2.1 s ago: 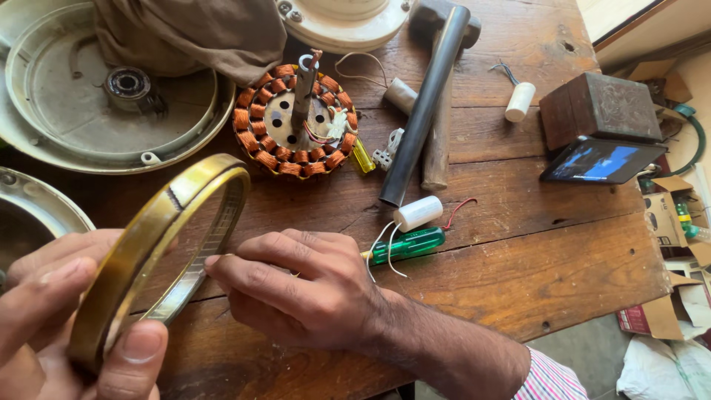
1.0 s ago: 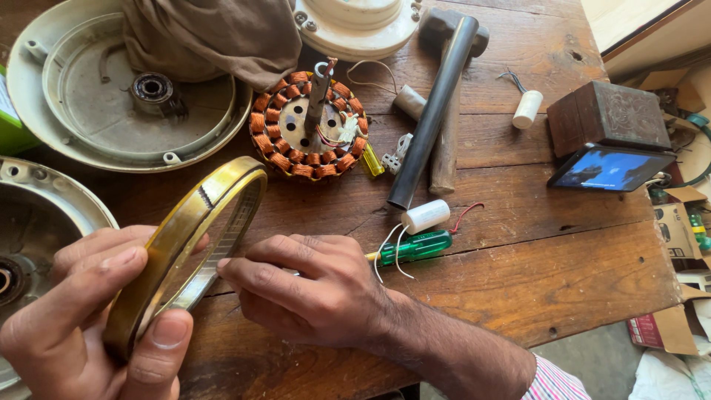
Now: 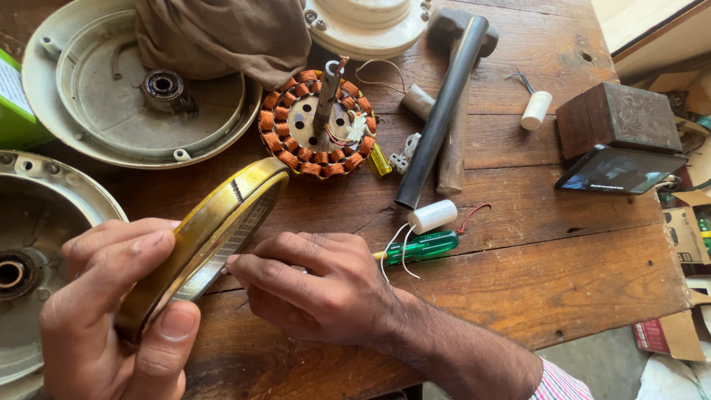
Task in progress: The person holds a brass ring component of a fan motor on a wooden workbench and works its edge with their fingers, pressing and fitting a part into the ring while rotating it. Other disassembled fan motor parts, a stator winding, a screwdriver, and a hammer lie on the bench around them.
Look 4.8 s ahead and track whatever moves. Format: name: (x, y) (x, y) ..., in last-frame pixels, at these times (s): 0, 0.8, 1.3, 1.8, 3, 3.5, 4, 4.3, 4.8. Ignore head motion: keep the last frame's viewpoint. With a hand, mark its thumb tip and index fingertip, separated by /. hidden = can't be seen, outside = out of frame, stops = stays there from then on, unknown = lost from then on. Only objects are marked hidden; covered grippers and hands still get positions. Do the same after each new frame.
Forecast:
brass-coloured metal rotor ring: (202, 249) (206, 246) (206, 246) (208, 246) (232, 242) (190, 239) (168, 237) (169, 231) (187, 226)
left hand: (188, 304)/(144, 254) (192, 299)/(150, 245) (194, 300)/(151, 248) (202, 299)/(162, 234) (198, 287)/(161, 252) (187, 315)/(147, 212) (178, 278)/(178, 213) (175, 277)/(174, 212) (177, 281)/(174, 224)
right hand: (255, 283)/(234, 261) (256, 282)/(236, 259) (256, 283)/(232, 261) (259, 283)/(238, 260) (302, 191)/(307, 169) (278, 223)/(262, 202) (262, 244)/(237, 227) (255, 260)/(230, 234) (252, 252)/(233, 234)

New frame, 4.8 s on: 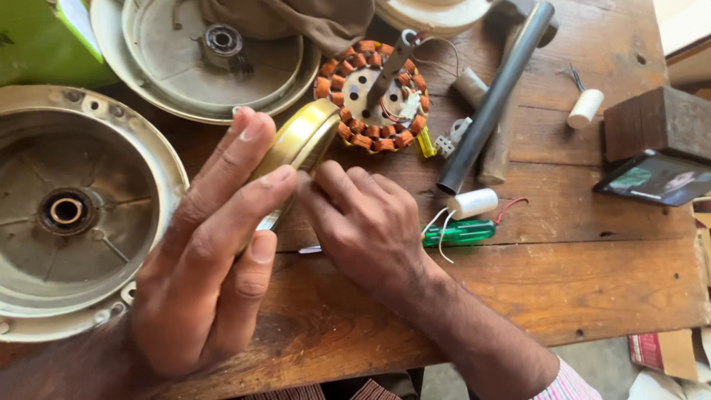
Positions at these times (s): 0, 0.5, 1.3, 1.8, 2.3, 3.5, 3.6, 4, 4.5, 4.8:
brass-coloured metal rotor ring: (278, 178) (292, 179) (300, 183) (304, 182) (299, 182) (305, 185) (303, 183) (299, 175) (306, 182) (304, 166)
left hand: (260, 230)/(270, 173) (258, 225)/(272, 172) (273, 232)/(276, 182) (273, 231)/(280, 179) (269, 227)/(276, 176) (278, 234)/(278, 182) (276, 230)/(276, 178) (267, 225)/(278, 172) (280, 220)/(293, 166) (265, 231)/(278, 175)
right hand: (306, 217)/(293, 196) (302, 226)/(284, 190) (298, 240)/(286, 209) (287, 264)/(271, 229) (298, 258)/(276, 222) (318, 252)/(302, 215) (325, 245)/(307, 213) (370, 249)/(373, 211) (510, 295)/(509, 265) (453, 267)/(432, 208)

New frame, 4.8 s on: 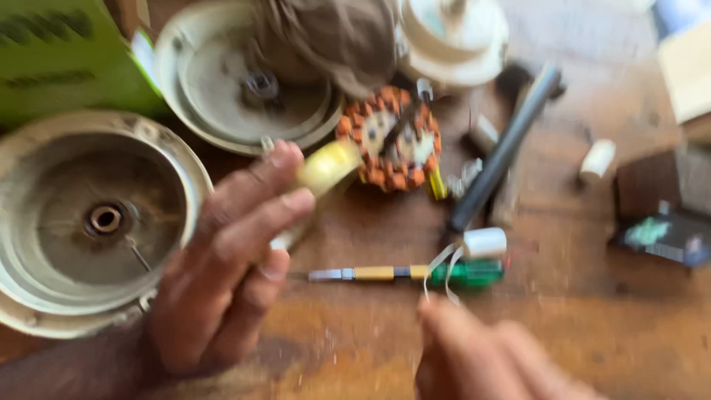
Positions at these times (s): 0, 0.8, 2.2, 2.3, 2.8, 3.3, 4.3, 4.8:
brass-coloured metal rotor ring: (306, 196) (309, 211) (295, 204) (302, 207) (296, 208) (301, 205) (301, 177) (273, 209)
left hand: (265, 253)/(281, 202) (282, 240)/(287, 188) (251, 265)/(275, 209) (248, 263)/(273, 206) (244, 265)/(262, 207) (246, 259)/(270, 200) (326, 166)/(347, 118) (286, 257)/(291, 162)
right hand: (440, 303)/(421, 244) (424, 279)/(423, 215) (287, 279)/(276, 247) (285, 284)/(269, 247) (284, 278)/(271, 235) (285, 272)/(276, 237) (288, 209)/(293, 204) (293, 258)/(271, 217)

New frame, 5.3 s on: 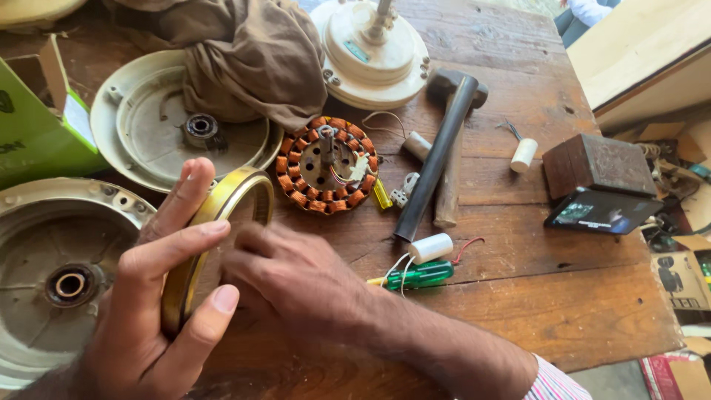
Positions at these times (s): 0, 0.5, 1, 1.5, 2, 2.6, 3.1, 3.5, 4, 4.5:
brass-coloured metal rotor ring: (217, 250) (215, 247) (220, 248) (221, 247) (221, 248) (223, 252) (233, 258) stops
left hand: (226, 287)/(215, 223) (218, 283)/(204, 218) (220, 279)/(208, 221) (220, 280)/(199, 225) (220, 280)/(196, 226) (226, 279)/(206, 231) (232, 308)/(221, 254) (221, 288)/(209, 233) (220, 289)/(203, 237) (222, 294)/(203, 248)
right hand: (234, 302)/(227, 278) (253, 291)/(234, 266) (256, 292)/(223, 265) (256, 293)/(229, 268) (254, 290)/(226, 263) (224, 323)/(215, 295) (228, 335)/(218, 321) (229, 345)/(238, 327) (224, 328)/(230, 311) (240, 329)/(245, 308)

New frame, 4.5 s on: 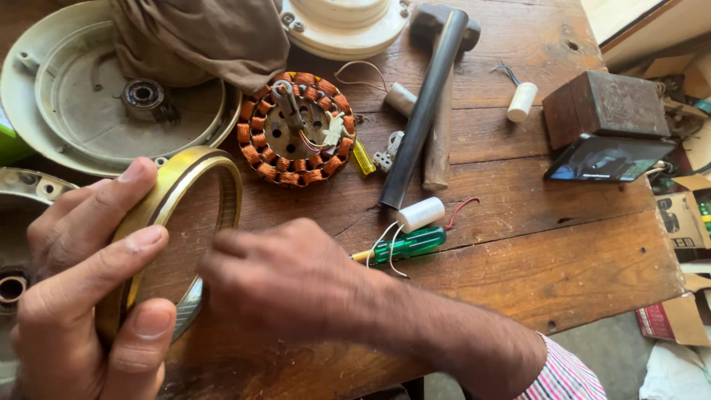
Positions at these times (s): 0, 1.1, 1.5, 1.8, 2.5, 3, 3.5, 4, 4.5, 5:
brass-coloured metal rotor ring: (170, 244) (166, 245) (169, 243) (166, 243) (165, 244) (165, 241) (120, 232) (131, 248) (178, 210) (104, 216)
left hand: (163, 295)/(134, 241) (159, 288)/(123, 235) (161, 295)/(127, 242) (161, 287)/(125, 234) (157, 292)/(124, 239) (159, 293)/(136, 229) (137, 278)/(104, 206) (138, 315)/(103, 173) (141, 279)/(112, 154) (131, 265)/(100, 142)
right hand: (211, 320)/(214, 297) (213, 316)/(198, 287) (217, 307)/(212, 283) (216, 299)/(217, 278) (225, 313)/(229, 295) (211, 309)/(210, 290) (197, 318)/(176, 299) (203, 323)/(194, 297) (241, 211)/(220, 198) (240, 207)/(222, 188)

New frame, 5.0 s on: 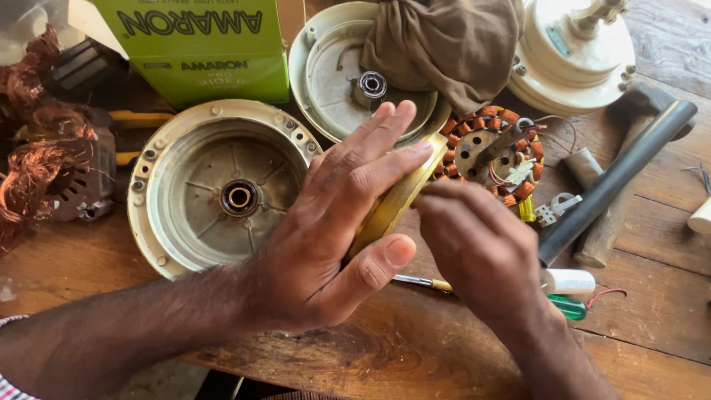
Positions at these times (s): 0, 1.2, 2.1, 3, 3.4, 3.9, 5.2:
brass-coloured metal rotor ring: (398, 200) (408, 211) (414, 230) (419, 237) (415, 231) stops
left hand: (404, 246)/(419, 143) (405, 251)/(444, 189) (403, 268)/(433, 211) (408, 280)/(444, 223) (407, 276)/(440, 223) (409, 278)/(444, 226) (407, 271)/(441, 216)
right hand: (426, 218)/(423, 198) (388, 282)/(368, 250) (375, 287)/(363, 253) (381, 294)/(375, 267) (379, 305)/(369, 278) (393, 273)/(383, 230) (379, 294)/(371, 264)

